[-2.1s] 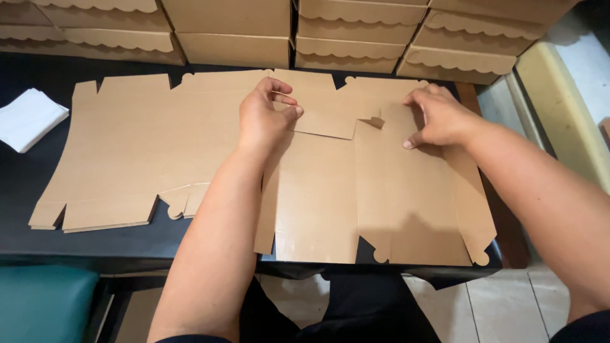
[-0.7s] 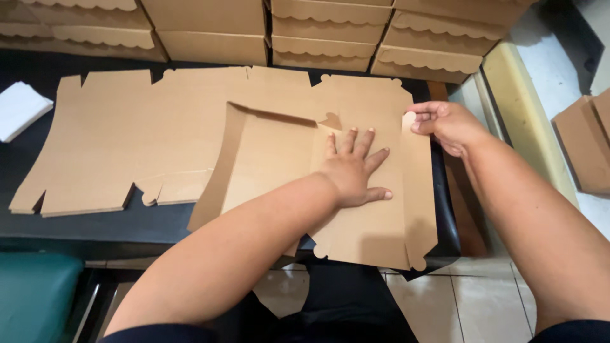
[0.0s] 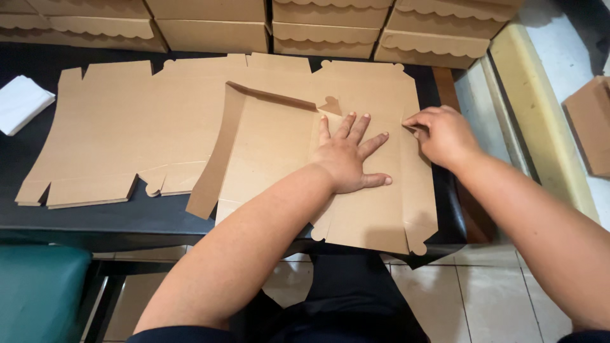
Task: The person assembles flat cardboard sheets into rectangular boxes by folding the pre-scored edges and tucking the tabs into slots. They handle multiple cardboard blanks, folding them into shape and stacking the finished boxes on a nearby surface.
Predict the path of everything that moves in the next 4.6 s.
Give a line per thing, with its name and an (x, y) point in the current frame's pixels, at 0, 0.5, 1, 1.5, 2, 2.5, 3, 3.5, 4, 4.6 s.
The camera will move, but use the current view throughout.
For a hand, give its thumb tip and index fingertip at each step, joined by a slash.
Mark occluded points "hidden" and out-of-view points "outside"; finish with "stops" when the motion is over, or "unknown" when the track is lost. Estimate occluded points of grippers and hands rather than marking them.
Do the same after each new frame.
brown cardboard box blank: (319, 170) (319, 166) (316, 169) (316, 168) (319, 170) (317, 170) (314, 170) (318, 167) (332, 167) (326, 161)
left hand: (390, 184)/(386, 133) (388, 179)/(367, 123) (381, 185)/(358, 130) (379, 184)/(356, 130) (375, 172)/(350, 115) (372, 181)/(350, 123) (376, 176)/(357, 125) (378, 175)/(357, 123) (256, 144)/(226, 112) (250, 159)/(241, 151)
right hand: (416, 133)/(407, 124) (405, 149)/(406, 127) (384, 132)/(383, 98) (377, 123)/(381, 96) (386, 152)/(378, 143) (379, 150)/(357, 122) (410, 123)/(407, 115) (405, 142)/(404, 127) (399, 148)/(392, 130) (380, 144)/(385, 129)

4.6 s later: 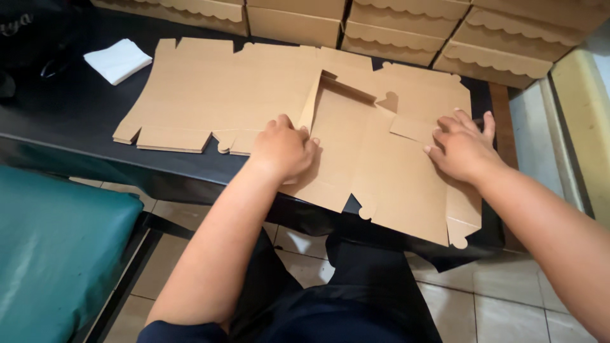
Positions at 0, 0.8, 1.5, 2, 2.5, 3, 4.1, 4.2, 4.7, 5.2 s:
left hand: (314, 139)/(304, 134) (422, 253)/(429, 210) (423, 244)/(430, 195) (414, 236)/(420, 197) (421, 196)/(421, 182) (405, 201)/(414, 157) (397, 205)/(405, 174) (394, 202)/(407, 175) (353, 204)/(370, 184) (355, 207)/(372, 176)
right hand: (429, 152)/(435, 140) (470, 248)/(462, 231) (463, 202)/(478, 185) (462, 204)/(475, 181) (451, 211)/(455, 200) (439, 199)/(452, 181) (439, 212)/(443, 180) (440, 213)/(443, 179) (383, 243)/(378, 200) (379, 201)/(390, 189)

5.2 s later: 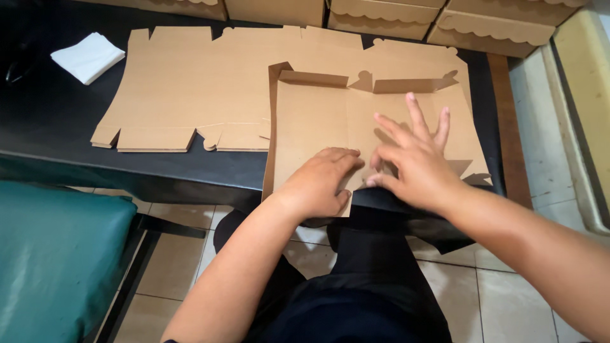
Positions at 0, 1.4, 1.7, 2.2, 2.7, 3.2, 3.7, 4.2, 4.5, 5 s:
brown cardboard box blank: (364, 135) (366, 134) (362, 130) (348, 117) (350, 120) (354, 119) (353, 114) (347, 128) (346, 125) (359, 124)
left hand: (345, 193)/(361, 160) (264, 184)/(271, 174) (264, 187)/(272, 171) (282, 182)/(271, 180) (290, 178)/(274, 153) (293, 184)/(276, 153) (279, 172)/(279, 153) (261, 200)/(260, 191) (266, 190)/(248, 183) (270, 170)/(254, 158)
right hand: (369, 186)/(380, 172) (361, 210)/(353, 184) (338, 217)/(331, 191) (339, 167)/(336, 158) (314, 177)/(316, 166) (336, 182)/(331, 166) (342, 177)/(330, 148) (326, 206)/(326, 191) stops

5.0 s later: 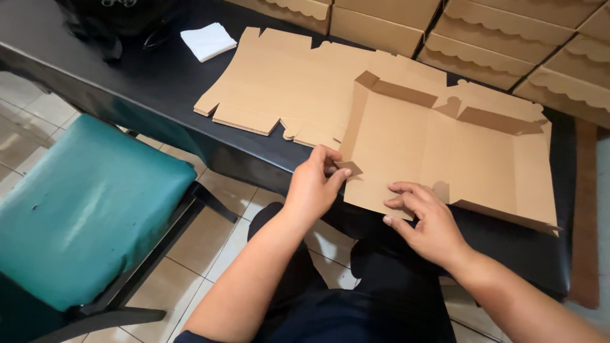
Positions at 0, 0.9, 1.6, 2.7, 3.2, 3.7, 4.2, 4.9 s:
brown cardboard box blank: (443, 152) (446, 155) (448, 157) (447, 116) (484, 15) (457, 60) (452, 74) (459, 79)
left hand: (347, 171)/(336, 157) (347, 165)/(336, 148) (343, 151)/(341, 145) (514, 57)/(503, 92) (537, 66)/(531, 56) (519, 93)/(521, 93) (516, 109)/(520, 101) (520, 107)/(520, 102)
right hand: (388, 221)/(390, 206) (390, 221)/(391, 208) (541, 188)/(548, 174) (574, 97)/(590, 88) (591, 107)/(601, 87) (541, 118)/(559, 90) (535, 111)/(553, 92) (546, 103)/(567, 84)

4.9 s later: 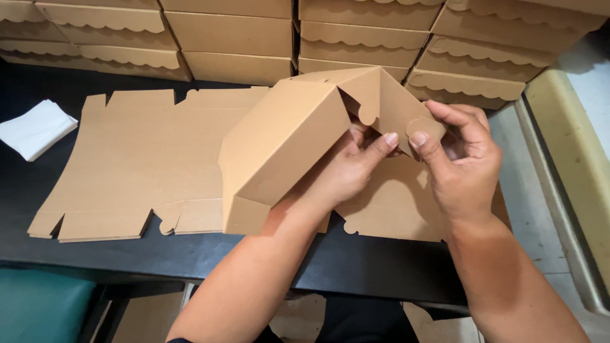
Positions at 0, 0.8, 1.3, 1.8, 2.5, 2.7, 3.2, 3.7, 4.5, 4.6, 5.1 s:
brown cardboard box blank: (324, 119) (314, 111) (313, 109) (320, 106) (322, 111) (322, 110) (327, 112) (329, 105) (319, 117) (320, 121) (295, 124)
left hand: (393, 137)/(395, 124) (371, 119)/(373, 97) (369, 122)/(380, 112) (375, 119)/(379, 110) (395, 136)/(401, 127) (391, 137)/(392, 124) (396, 139)/(396, 125) (391, 138)/(389, 124) (393, 132)/(391, 108) (393, 141)/(397, 113) (386, 136)/(386, 126)
right hand: (415, 134)/(429, 107) (401, 147)/(410, 123) (398, 166)/(401, 136) (406, 155)/(417, 133) (427, 131)/(441, 122) (427, 131)/(442, 123) (424, 133)/(437, 132) (422, 136)/(425, 134) (422, 135)/(431, 111) (411, 139)/(428, 117) (405, 136)/(414, 124)

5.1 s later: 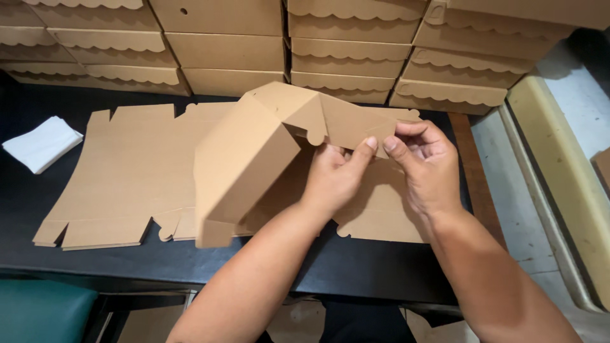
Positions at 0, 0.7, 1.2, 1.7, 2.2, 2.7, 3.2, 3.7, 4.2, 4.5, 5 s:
brown cardboard box blank: (286, 133) (293, 130) (278, 128) (321, 124) (359, 92) (293, 105) (303, 145) (300, 144) (314, 137) (313, 129) (319, 136)
left hand: (372, 141)/(373, 132) (378, 148)/(372, 140) (371, 136)/(370, 124) (386, 171)/(384, 126) (365, 174)/(377, 147) (365, 155)/(377, 143) (372, 147)/(370, 138) (365, 148)/(366, 135) (371, 148)/(378, 133) (383, 155)/(389, 134) (370, 145)/(375, 130)
right hand: (390, 140)/(399, 129) (394, 138)/(401, 136) (396, 135)/(395, 118) (442, 118)/(430, 109) (465, 107)/(461, 85) (395, 147)/(395, 111) (388, 148)/(395, 109) (392, 145)/(396, 132) (407, 136)/(395, 113) (392, 145)/(398, 108) (379, 143)/(394, 110)

